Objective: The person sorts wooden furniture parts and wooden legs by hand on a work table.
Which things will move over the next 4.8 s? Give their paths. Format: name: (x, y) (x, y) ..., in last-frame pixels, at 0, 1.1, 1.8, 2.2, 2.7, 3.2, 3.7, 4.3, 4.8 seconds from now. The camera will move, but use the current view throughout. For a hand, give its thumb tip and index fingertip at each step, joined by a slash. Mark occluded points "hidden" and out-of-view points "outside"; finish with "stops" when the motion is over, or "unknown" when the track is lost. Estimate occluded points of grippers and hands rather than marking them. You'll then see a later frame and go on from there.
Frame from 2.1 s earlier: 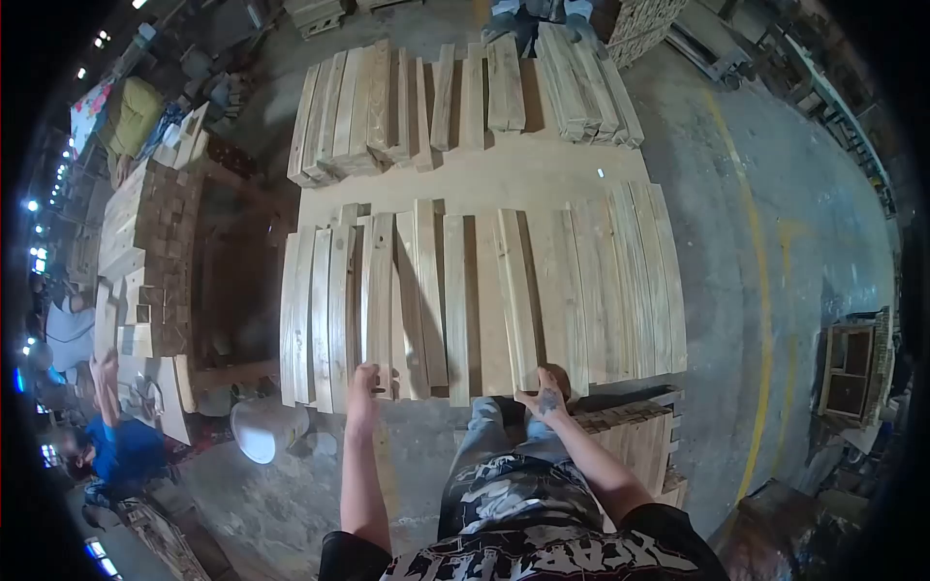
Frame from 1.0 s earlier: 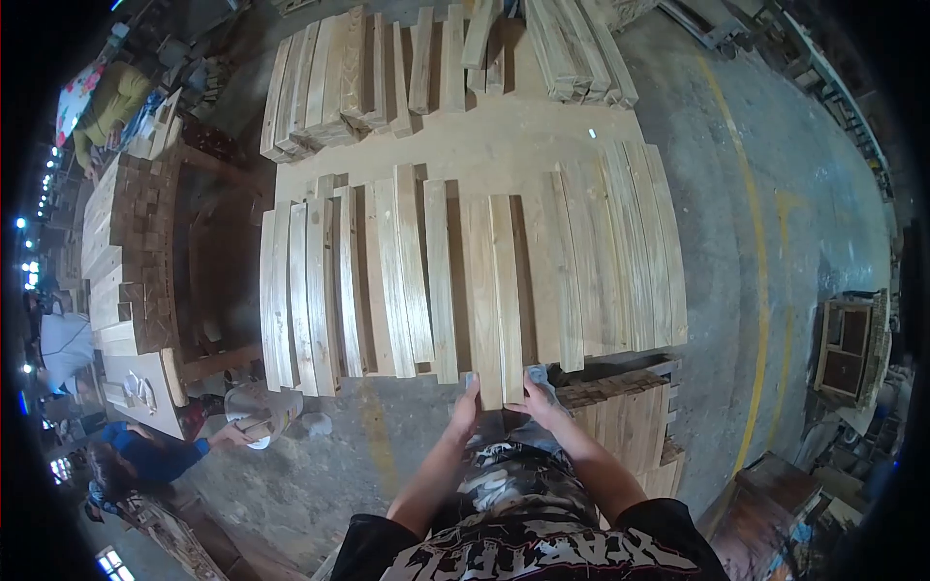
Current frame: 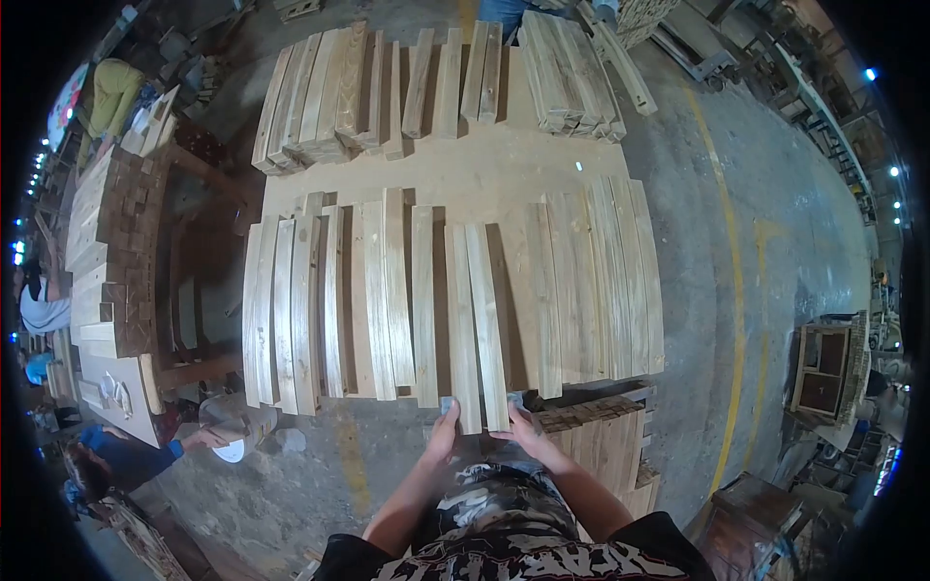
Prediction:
pale wooden leg: (464, 327) (475, 349) (219, 401) (107, 399) (83, 343) hidden hidden hidden hidden
pale wooden leg: (487, 327) (485, 335) (220, 393) (105, 390) (84, 334) hidden hidden hidden hidden
pale wooden leg with slots: hidden hidden hidden hidden hidden hidden hidden (530, 292) (531, 310)
left hand: (451, 400)/(471, 404) (472, 401)/(470, 385) (265, 447)/(246, 412) (108, 409)/(112, 404) (90, 327)/(90, 354) (114, 332)/(97, 337) (143, 326)/(125, 322) (534, 382)/(507, 373) (524, 391)/(520, 397)
right hand: (512, 402)/(494, 404) (480, 371)/(501, 335) (376, 457)/(360, 374) (511, 387)/(511, 365) (423, 395)/(431, 383) (483, 454)/(474, 449) (481, 450)/(494, 443) (525, 411)/(527, 397) (539, 383)/(538, 371)

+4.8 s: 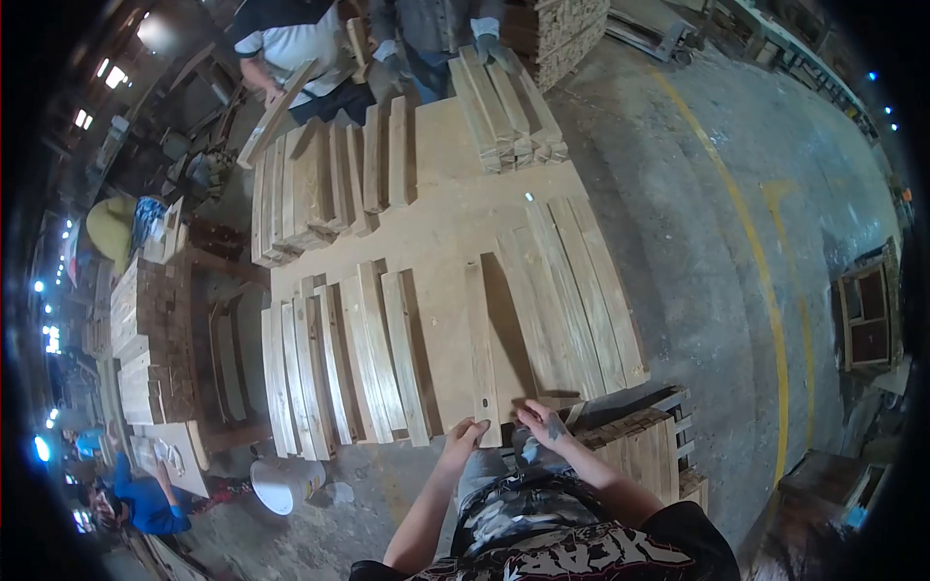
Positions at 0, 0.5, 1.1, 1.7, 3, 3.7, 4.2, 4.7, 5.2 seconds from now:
pale wooden leg with slots: (482, 349) (427, 418) (413, 379) (461, 367) (462, 361) (431, 358) (421, 356) (431, 356) (431, 356)
left hand: (484, 423)/(486, 428) (391, 491)/(375, 467) (308, 432)/(293, 415) (388, 447)/(391, 441) (467, 442)/(477, 448) (447, 416)/(450, 415) (447, 418)/(438, 425) (429, 428)/(405, 411) (394, 433)/(400, 416)
right hand: (519, 413)/(519, 401) (482, 387)/(452, 356) (465, 432)/(471, 416) (476, 393)/(457, 413) (486, 392)/(459, 404) (494, 405)/(490, 406) (509, 399)/(506, 403) (506, 403)/(503, 406) (526, 410)/(522, 412)

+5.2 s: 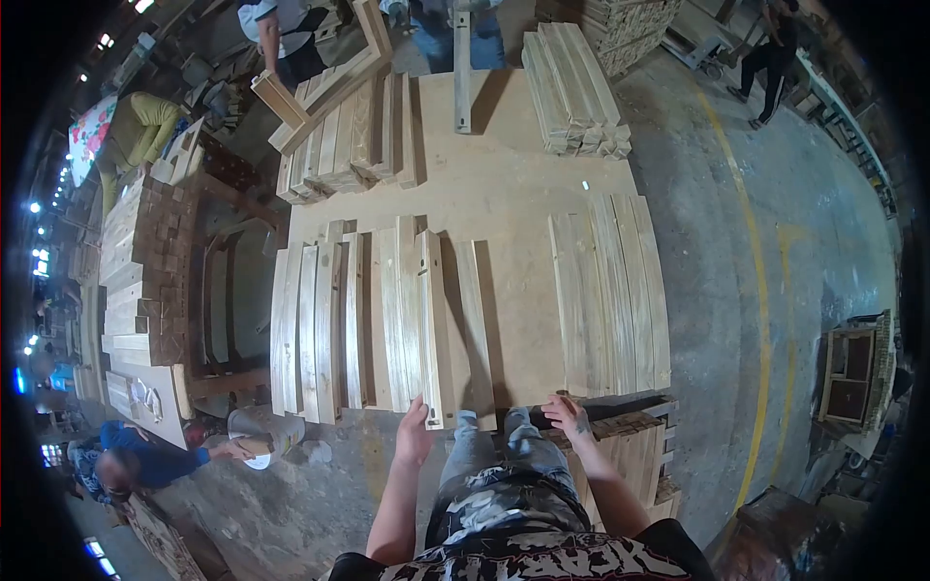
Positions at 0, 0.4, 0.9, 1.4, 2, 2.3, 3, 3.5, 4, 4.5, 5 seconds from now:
pale wooden leg with slots: (475, 322) (475, 322) (474, 316) (457, 316) (430, 317) stops
pale wooden leg with slots: (432, 327) (444, 321) (447, 324) (428, 325) (408, 322) stops
pale wooden leg with slots: hidden hidden hidden hidden (620, 290) (624, 293) (556, 301) (503, 353) (590, 299) (519, 306) (513, 313)
left hand: (425, 405)/(430, 387) (452, 413)/(434, 391) (489, 392)/(461, 359) (452, 390)/(427, 363) (439, 404)/(410, 381) (367, 405)/(352, 396) (402, 402)/(399, 394) (494, 368)/(508, 343) (559, 330)/(537, 313) (521, 323)/(507, 333) (434, 410)/(418, 401)
right hand: (557, 396)/(549, 398) (566, 404)/(560, 407) (581, 389)/(573, 397) (569, 399)/(578, 391) (619, 380)/(634, 364) (617, 372)/(638, 355) (542, 384)/(564, 373) (536, 429)/(553, 405) (586, 410)/(606, 385) (527, 402)/(553, 376) (515, 409)/(541, 384)

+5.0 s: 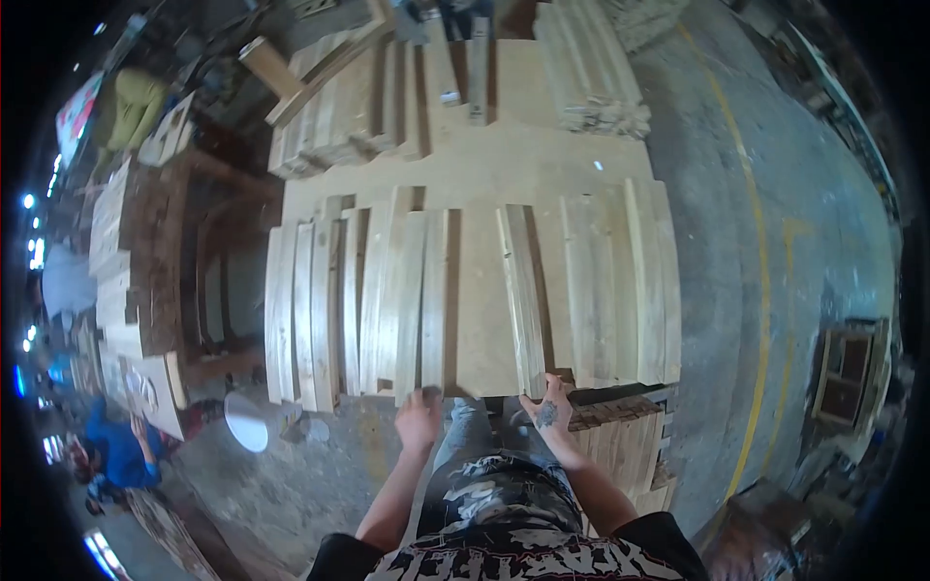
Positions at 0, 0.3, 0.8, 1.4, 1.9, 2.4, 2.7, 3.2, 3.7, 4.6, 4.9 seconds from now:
pale wooden leg with slots: (434, 298) (437, 297) (470, 327) (464, 336) (465, 326) (460, 331) (461, 320) (466, 313) (464, 347) (140, 354) (131, 325)
pale wooden leg with slots: (522, 298) (514, 304) (494, 329) (487, 332) (489, 328) (492, 329) (487, 317) (485, 303) (470, 360) (127, 351) (120, 322)
left hand: (438, 399)/(421, 389) (451, 391)/(426, 380) (479, 407)/(471, 417) (457, 406)/(474, 408) (476, 399)/(473, 401) (456, 405)/(474, 409) (489, 405)/(488, 402) (494, 406)/(491, 403) (450, 379)/(457, 356) (113, 357)/(122, 362) (111, 312)/(114, 331)
right hand: (522, 398)/(549, 373) (514, 401)/(535, 377) (517, 414)/(518, 405) (512, 415)/(497, 417) (509, 409)/(509, 407) (516, 413)/(510, 415) (505, 411)/(521, 396) (471, 371)/(510, 329) (492, 408)/(479, 361) (444, 366)/(455, 351) (457, 382)/(466, 371)

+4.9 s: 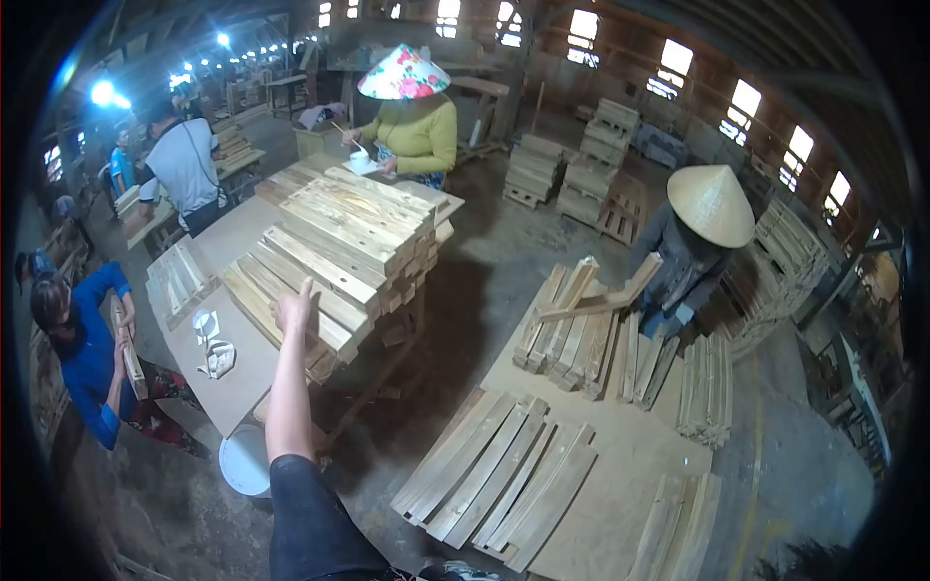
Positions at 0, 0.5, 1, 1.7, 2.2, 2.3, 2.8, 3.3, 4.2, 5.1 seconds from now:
pale wooden leg: hidden (693, 536) (693, 536) (693, 527) (661, 521) (641, 521) (624, 520) (624, 527) (655, 530) (655, 530)
pale wooden leg: hidden hidden hidden (513, 473) (513, 473) (516, 467) (531, 460) (515, 491) (628, 509) (620, 529)
left hand: (312, 284)/(280, 291) (350, 317)/(320, 294) (479, 454)/(467, 433) (535, 557)/(520, 550) (507, 512)/(497, 511) (495, 507)/(485, 503) (508, 516)/(501, 506) (505, 530)/(494, 519) (602, 544)/(595, 532) (501, 527)/(492, 524)
right hand: (576, 562)/(578, 558) outside outside (677, 572)/(698, 563) (646, 567)/(663, 560) (631, 565)/(647, 557) (612, 573)/(630, 562) (618, 563)/(617, 559) (665, 562)/(680, 544) (606, 575)/(626, 559)

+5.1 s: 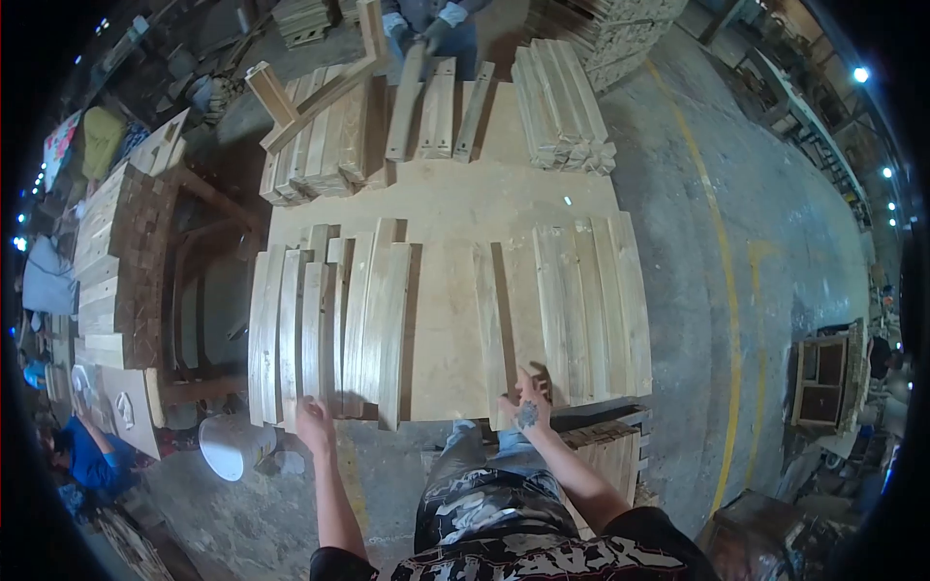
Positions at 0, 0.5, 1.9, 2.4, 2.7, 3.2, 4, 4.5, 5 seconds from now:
pale wooden leg: (491, 331) (491, 331) (516, 315) stops
pale wooden leg: (591, 309) (591, 309) (575, 296) (507, 301) (478, 325) stops
pale wooden leg: (314, 337) (314, 337) (313, 332) (329, 311) (331, 320) (331, 320) (335, 317) (331, 329) (326, 327)
left hand: (319, 400)/(312, 400) (488, 405)/(466, 381) (338, 399)/(320, 392) (339, 370)/(319, 367) (297, 397)/(279, 395) (301, 382)/(284, 378) (342, 362)/(331, 365) (281, 373)/(243, 357) (330, 374)/(292, 363)
right hand: (501, 401)/(523, 368) (583, 397)/(608, 378) (571, 379)/(584, 377) (500, 390)/(517, 380) (498, 409)/(515, 393) stops

